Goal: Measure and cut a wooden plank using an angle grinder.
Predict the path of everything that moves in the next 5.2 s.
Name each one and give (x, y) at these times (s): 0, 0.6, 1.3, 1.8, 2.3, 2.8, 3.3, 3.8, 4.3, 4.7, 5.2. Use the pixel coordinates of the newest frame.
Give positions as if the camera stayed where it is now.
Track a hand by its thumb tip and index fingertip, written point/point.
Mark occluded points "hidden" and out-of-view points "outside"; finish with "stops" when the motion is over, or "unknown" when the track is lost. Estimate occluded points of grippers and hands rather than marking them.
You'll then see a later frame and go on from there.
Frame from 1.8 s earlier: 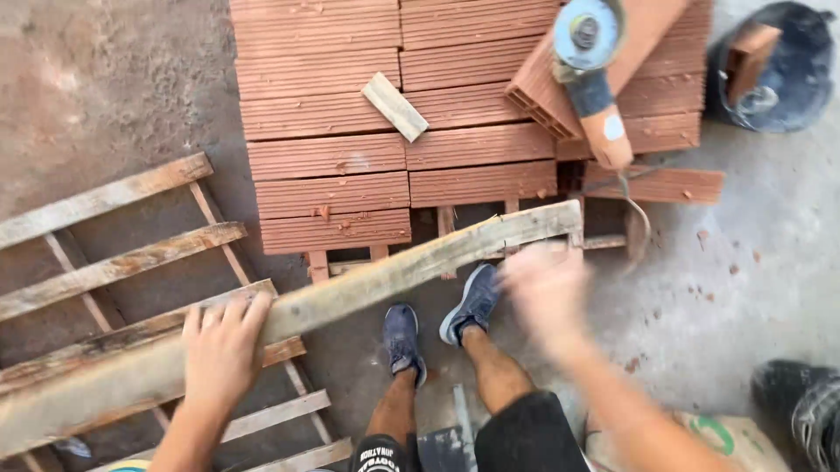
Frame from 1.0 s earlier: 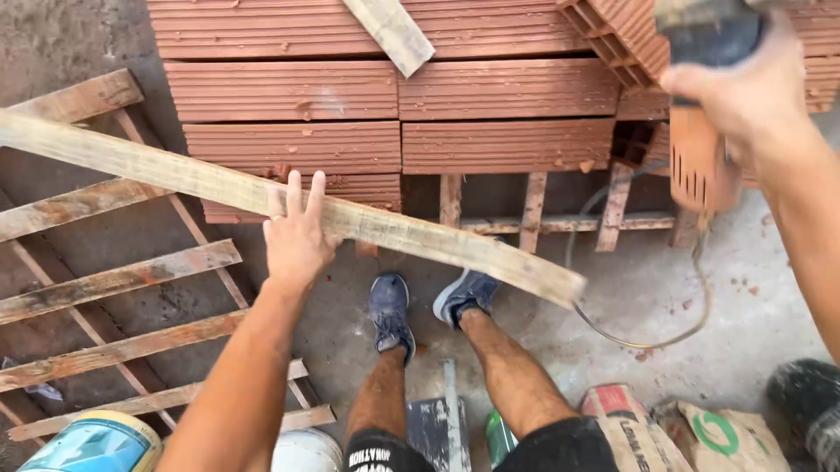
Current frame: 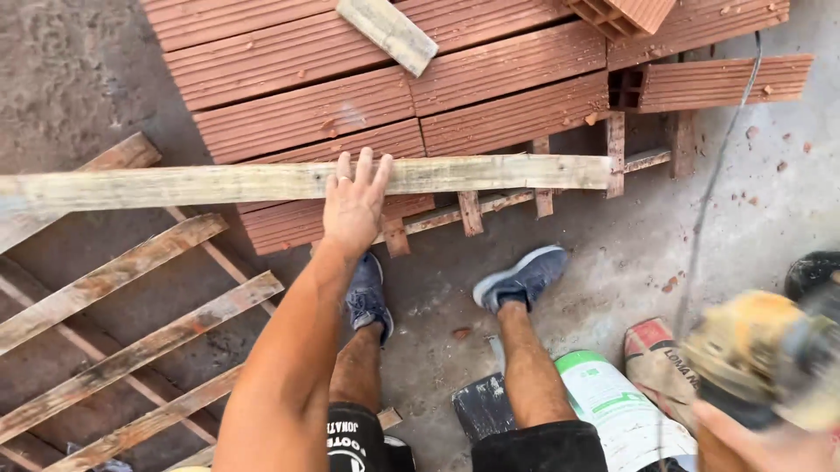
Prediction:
long wooden plank: (295, 181) (290, 144) (290, 144) (290, 144) (319, 144) (319, 146) (314, 146) (313, 147) (309, 147) stops
orange angle grinder: (755, 387) (575, 290) (558, 286) (569, 253) (559, 217) (552, 220) (547, 216) (547, 200) (545, 194) (545, 194) (543, 201)
left hand: (380, 207)/(389, 152) (589, 405)/(557, 293) (581, 370)/(538, 329) (538, 368)/(511, 285) (413, 163)/(395, 113) stops
right hand: (744, 400)/(766, 366) (589, 267)/(562, 251) (581, 266)/(538, 279) (594, 231)/(556, 246) (590, 200)/(556, 221) (578, 203)/(548, 225) (573, 202)/(547, 225) (577, 185)/(551, 212) (574, 176)/(549, 202) (576, 177)/(547, 198) (570, 186)/(544, 211)

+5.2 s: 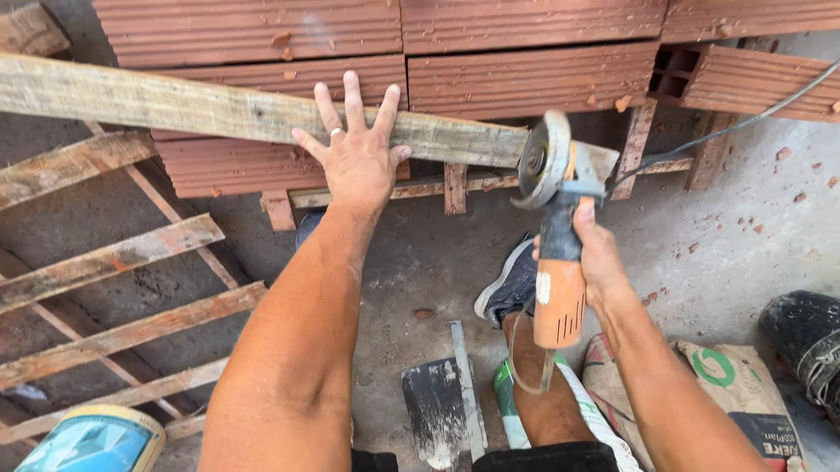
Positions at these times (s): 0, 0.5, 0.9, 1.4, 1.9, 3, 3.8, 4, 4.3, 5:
long wooden plank: (289, 118) (291, 114) (291, 123) (263, 113) (254, 104) (252, 92) (239, 76) (236, 77) (233, 72) (189, 85)
orange angle grinder: (560, 227) (556, 225) (536, 255) (543, 237) (565, 266) (595, 309) (582, 311) (578, 307) stops
short wooden block: hidden hidden hidden hidden hidden outside (484, 114) (483, 118) (482, 120) (495, 107)
left hand: (409, 150)/(396, 87) (408, 150)/(395, 87) (406, 152)/(394, 89) (406, 149)/(393, 85) (406, 146)/(394, 81) outside (443, 142)/(465, 84) (442, 147)/(463, 86) (438, 149)/(465, 92) (337, 106)/(346, 68)
right hand: (588, 207)/(552, 224) (586, 207)/(548, 221) (551, 230)/(528, 246) (565, 217)/(536, 235) (599, 249)/(554, 254) (634, 306)/(580, 297) (627, 307)/(573, 293) (622, 302)/(570, 291) stops

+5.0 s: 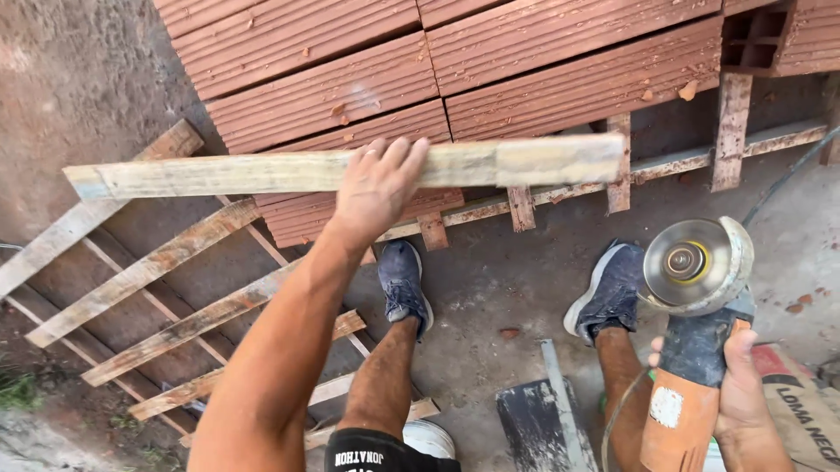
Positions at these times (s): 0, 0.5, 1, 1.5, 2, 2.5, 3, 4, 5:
long wooden plank: (308, 172) (304, 160) (308, 153) (311, 156) (313, 154) (308, 154) (313, 156) stops
orange angle grinder: (693, 341) (595, 276) (562, 261) (561, 255) (564, 242) (577, 234) (568, 240) (559, 214) (567, 208)
left hand: (416, 169)/(421, 137) (432, 161)/(449, 129) (434, 159)/(454, 125) (436, 160)/(453, 126) (434, 162)/(456, 127) (437, 157)/(454, 123) (432, 159)/(454, 123) stops
right hand: (750, 334)/(678, 318) (636, 258)/(591, 255) (581, 240)/(556, 257) (575, 234)/(558, 251) (579, 220)/(560, 241) (613, 208)/(578, 219) (590, 217)/(565, 237) (578, 194)/(556, 214) (583, 192)/(561, 211)

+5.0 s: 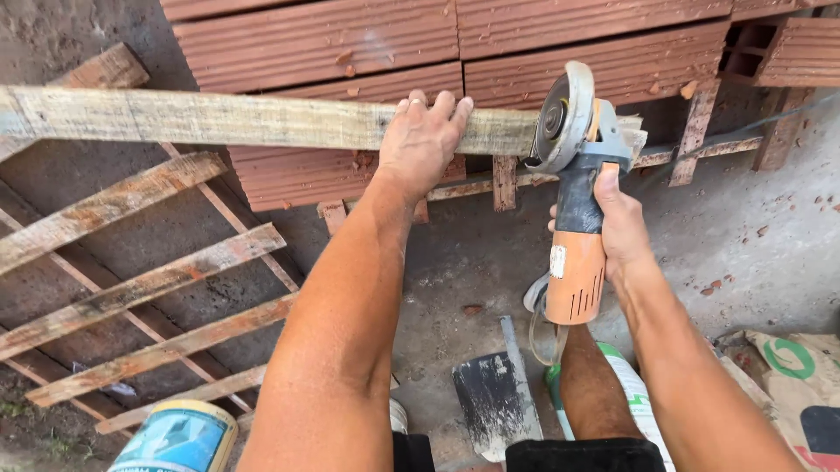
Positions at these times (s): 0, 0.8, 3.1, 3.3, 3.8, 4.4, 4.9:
long wooden plank: (295, 121) (291, 112) (354, 132) (354, 132) (354, 132) (354, 132) (383, 154)
orange angle grinder: (580, 194) (575, 195) hidden (750, 360) (755, 355) (761, 348) (757, 342)
short wooden block: (631, 142) (631, 142) (631, 142) (631, 142) (664, 141) outside outside
short wooden offcut: hidden hidden (571, 104) (576, 169) (622, 153) hidden hidden
left hand: (430, 138)/(465, 96) (440, 130)/(464, 91) (551, 179)/(555, 143) (548, 195)/(557, 156) (580, 163)/(635, 116) (533, 86)/outside (433, 160)/(457, 115)

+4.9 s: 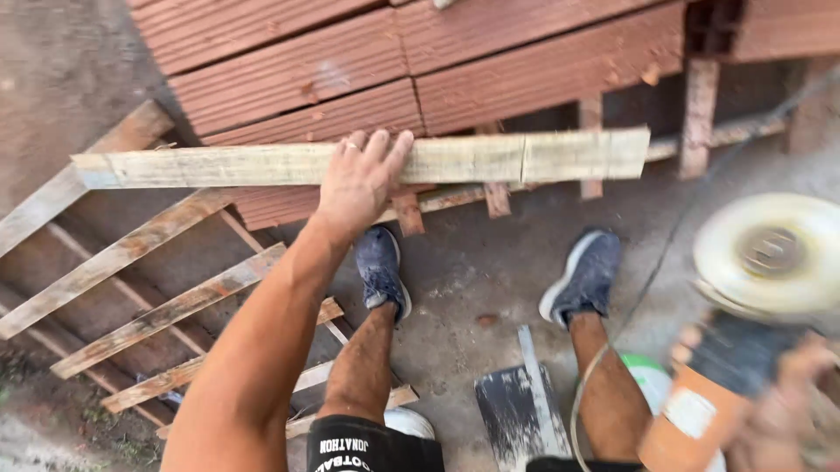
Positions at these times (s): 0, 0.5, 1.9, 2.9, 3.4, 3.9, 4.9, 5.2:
orange angle grinder: (738, 344) (574, 288) (568, 260) (566, 261) (565, 260) (562, 258) (570, 213) (569, 205)
left hand: (384, 165)/(398, 124) (399, 182)/(419, 135) (426, 178)/(418, 116) (426, 180)/(417, 122) stops
right hand: (827, 360)/(716, 329) (605, 275)/(570, 275) (588, 242)/(561, 254) (585, 245)/(558, 257) (583, 242)/(560, 253) (576, 243)/(557, 255) (594, 196)/(566, 209) (591, 189)/(565, 203)

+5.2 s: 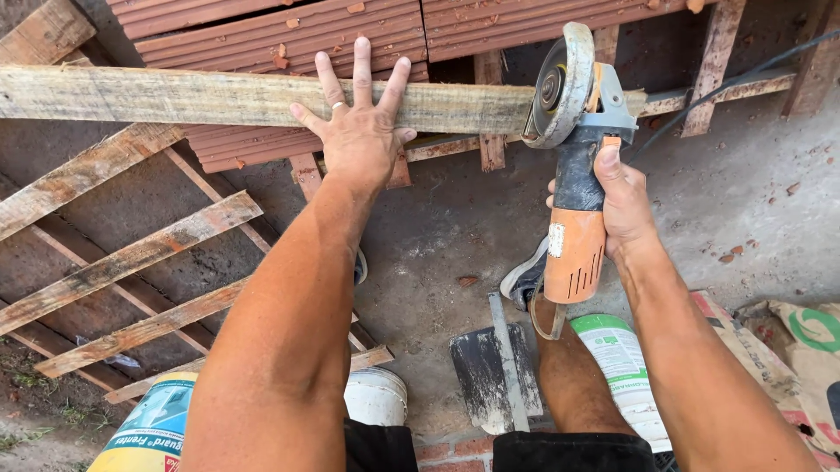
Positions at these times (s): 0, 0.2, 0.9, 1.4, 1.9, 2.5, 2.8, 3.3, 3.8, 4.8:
orange angle grinder: (580, 170) (579, 176) (573, 194) (571, 201) (569, 202) (564, 206) (561, 211) (558, 214) stops
right hand: (612, 154)/(571, 167) (610, 160)/(569, 172) (600, 182)/(565, 191) (596, 186)/(563, 196) (593, 188)/(560, 199) (589, 194)/(556, 203) (585, 198)/(555, 205) (580, 206)/(553, 209) (576, 210)/(550, 212) (573, 208)/(548, 210)

